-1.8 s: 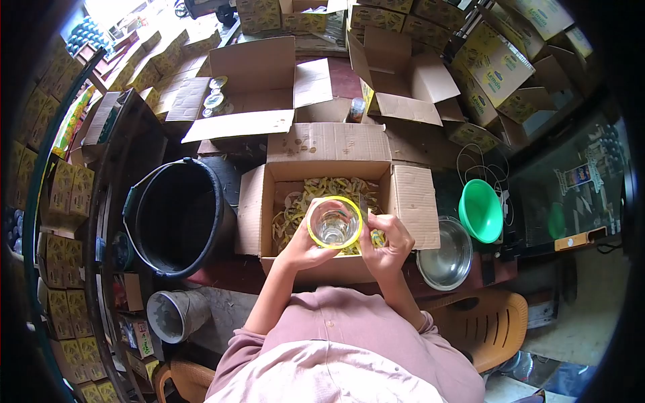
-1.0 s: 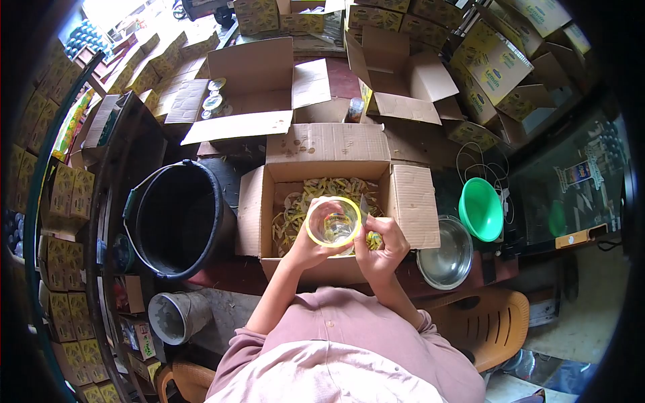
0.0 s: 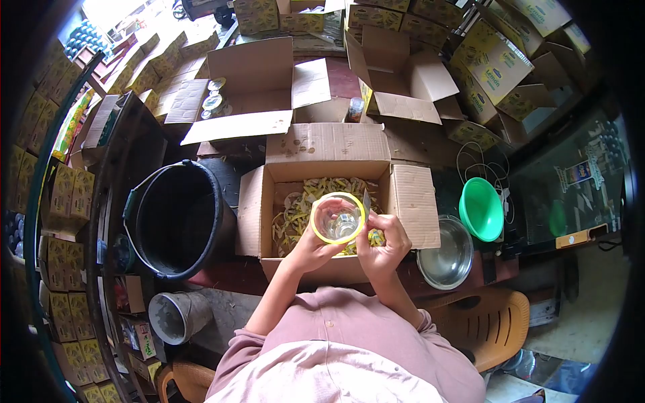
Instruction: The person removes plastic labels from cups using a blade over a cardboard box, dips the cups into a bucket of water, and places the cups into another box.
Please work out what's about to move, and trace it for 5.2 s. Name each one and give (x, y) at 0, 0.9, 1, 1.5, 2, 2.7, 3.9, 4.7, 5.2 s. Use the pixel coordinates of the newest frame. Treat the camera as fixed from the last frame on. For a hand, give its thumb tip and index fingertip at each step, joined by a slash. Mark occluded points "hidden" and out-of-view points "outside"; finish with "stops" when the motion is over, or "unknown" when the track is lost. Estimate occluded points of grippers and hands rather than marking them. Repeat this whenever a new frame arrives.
flat metal blade: (367, 206) (365, 202) (370, 205) (365, 207) (362, 220) (364, 221) (366, 220) (374, 211) (360, 219)
left hand: (350, 240)/(339, 199) (348, 244)/(341, 203) (347, 244)/(340, 202) (350, 246)/(342, 204) (349, 243)/(339, 201) (345, 246)/(339, 201) (340, 251)/(344, 212) (337, 250)/(338, 206) (343, 242)/(336, 199)

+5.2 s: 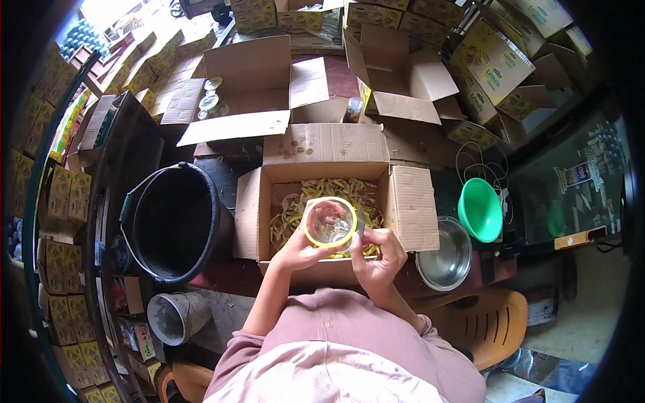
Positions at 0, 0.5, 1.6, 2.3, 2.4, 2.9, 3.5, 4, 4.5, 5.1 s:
clear plastic cup with yellow rim: (333, 225) (333, 223) (335, 225) (334, 222) (336, 225) (305, 221) (297, 239) (319, 255) (316, 259) (313, 256)
flat metal blade: (360, 225) (361, 220) (360, 200) (360, 207) (361, 206) (355, 208) (457, 242) (432, 252) (440, 248) (430, 250)
left hand: (342, 248)/(335, 204) (344, 246)/(335, 202) (341, 248)/(343, 208) (340, 243)/(340, 204) (341, 246)/(342, 207) (310, 235)/(305, 200) (300, 248)/(293, 216) (320, 263)/(315, 233) (318, 267)/(310, 236) (316, 264)/(308, 234)
right hand: (358, 237)/(364, 233) (358, 234)/(364, 230) (361, 217)/(364, 205) (359, 224)/(361, 215) (360, 222)/(363, 212) (360, 220)/(362, 199) (448, 241)/(459, 236) (433, 255)/(439, 249) (441, 254)/(448, 240) (424, 247)/(430, 243)

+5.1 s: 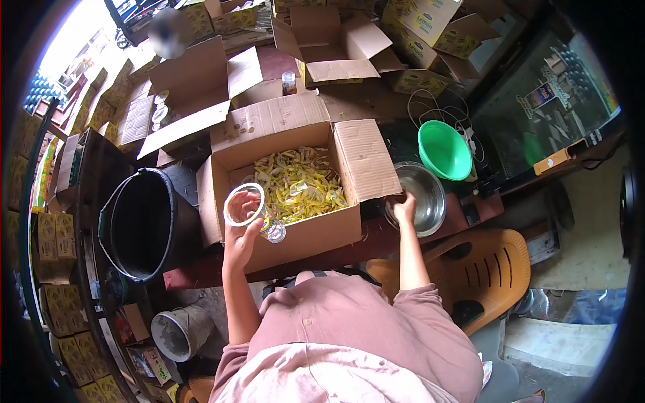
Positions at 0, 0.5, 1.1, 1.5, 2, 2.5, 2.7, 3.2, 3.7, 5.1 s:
clear plastic cup with yellow rim: (256, 214) (255, 208) (145, 225) (123, 242) (137, 235) (172, 144) (273, 64) (288, 80) (289, 85) (290, 85)
left hand: (261, 221)/(247, 193) (265, 219)/(247, 188) (131, 237)/(137, 218) (129, 257)/(146, 235) (120, 301)/(124, 288) (71, 289)/(69, 284) unknown
right hand: (390, 197)/(396, 192) (416, 201)/(422, 184) (222, 202)/(219, 168) (137, 251)/(121, 228) (151, 252)/(137, 234) (185, 155)/(190, 131) (276, 67)/(289, 56) (286, 78)/(295, 68) (285, 84)/(297, 75) (199, 77)/(200, 65)

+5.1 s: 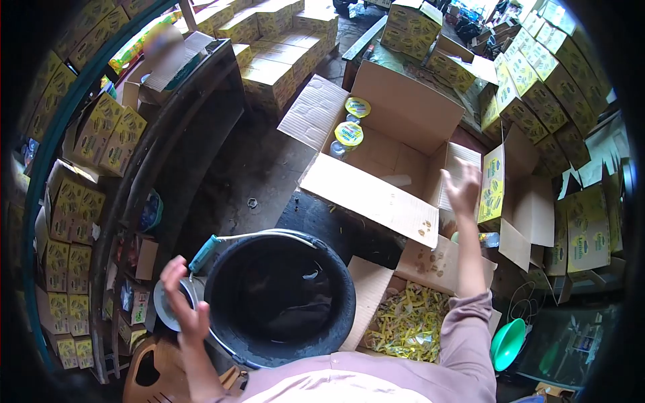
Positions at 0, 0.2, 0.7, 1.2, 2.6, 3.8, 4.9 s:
flat metal blade: hidden hidden hidden hidden (459, 371) (346, 375) (279, 349)
plastic cup with yellow lemon lid: (339, 150) (339, 150) (345, 150) (382, 159) outside (280, 348) (282, 338)
left hand: (207, 307)/(181, 266) (217, 314)/(197, 286) (213, 310)/(198, 286) (211, 309)/(199, 287) outside/(420, 385) (305, 350)/(269, 335) (301, 340)/(266, 323)
right hand: (447, 173)/(458, 161) (368, 154)/(380, 148) (336, 151)/(350, 153) (380, 150)/(394, 155) (457, 371)/(459, 371) (354, 384)/(360, 378) (301, 363)/(288, 352)

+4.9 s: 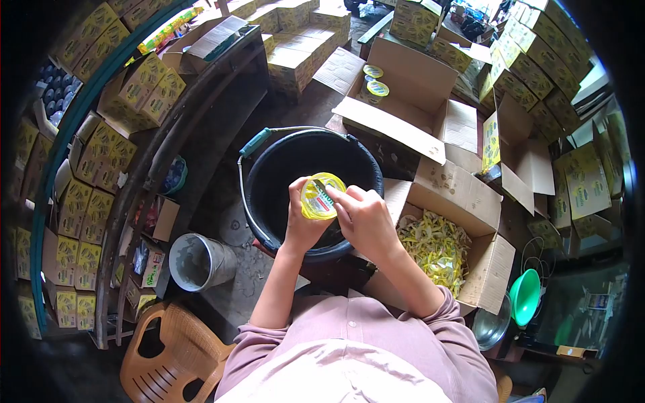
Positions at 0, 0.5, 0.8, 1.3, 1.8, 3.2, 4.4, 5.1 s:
flat metal blade: (324, 189) (326, 191) (324, 192) (342, 211) (336, 208) (336, 212) (430, 224) (455, 285)
plastic cup with yellow lemon lid: (322, 197) (323, 198) (323, 198) (322, 197) (336, 213) (338, 214) (320, 205) (296, 211)
left hand: (338, 209)/(310, 181) (339, 212)/(312, 182) (341, 212)/(312, 181) (338, 211)/(312, 180) (346, 232)/(337, 192) (347, 233)/(339, 193) (329, 216)/(321, 186) (311, 213)/(318, 196)
right hand: (343, 211)/(333, 191) (341, 212)/(331, 194) (341, 210)/(331, 197) (367, 232)/(351, 215) (365, 217)/(343, 213) (365, 221)/(340, 216) (441, 242)/(435, 228) (457, 294)/(461, 285)

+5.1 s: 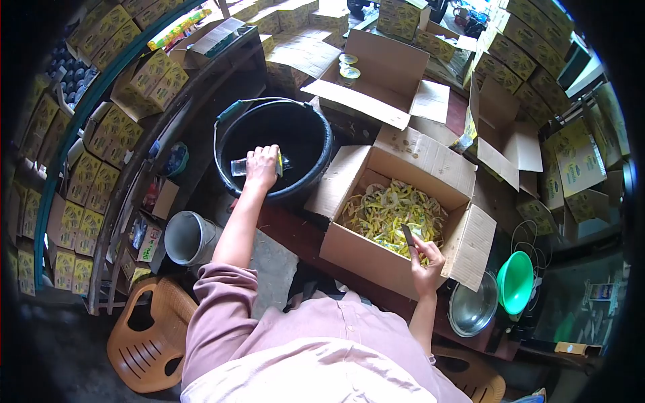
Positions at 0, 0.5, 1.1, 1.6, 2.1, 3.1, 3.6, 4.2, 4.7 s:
flat metal blade: (409, 238) (429, 253) (442, 247) (447, 245) (449, 242) (454, 244) (453, 241) (454, 240) (460, 244)
plastic cup with yellow lemon lid: (257, 164) (260, 161) (263, 160) (250, 131) (253, 111) (270, 167) (267, 177) (269, 173) (276, 129)
left hand: (270, 167)/(276, 151) (273, 163)/(279, 153) (273, 164)/(282, 154) (261, 139)/(268, 131) (262, 132)/(267, 112) (282, 183)/(260, 178) (283, 180)/(258, 175) (288, 177)/(261, 173) (291, 134)/(270, 115)
right hand: (413, 249)/(414, 236) (431, 265)/(435, 254) (440, 259)/(450, 248) (445, 257)/(453, 247) (447, 254)/(455, 244) (451, 256)/(459, 247) (450, 254)/(458, 245) (451, 253)/(459, 244) (454, 254)/(468, 243)

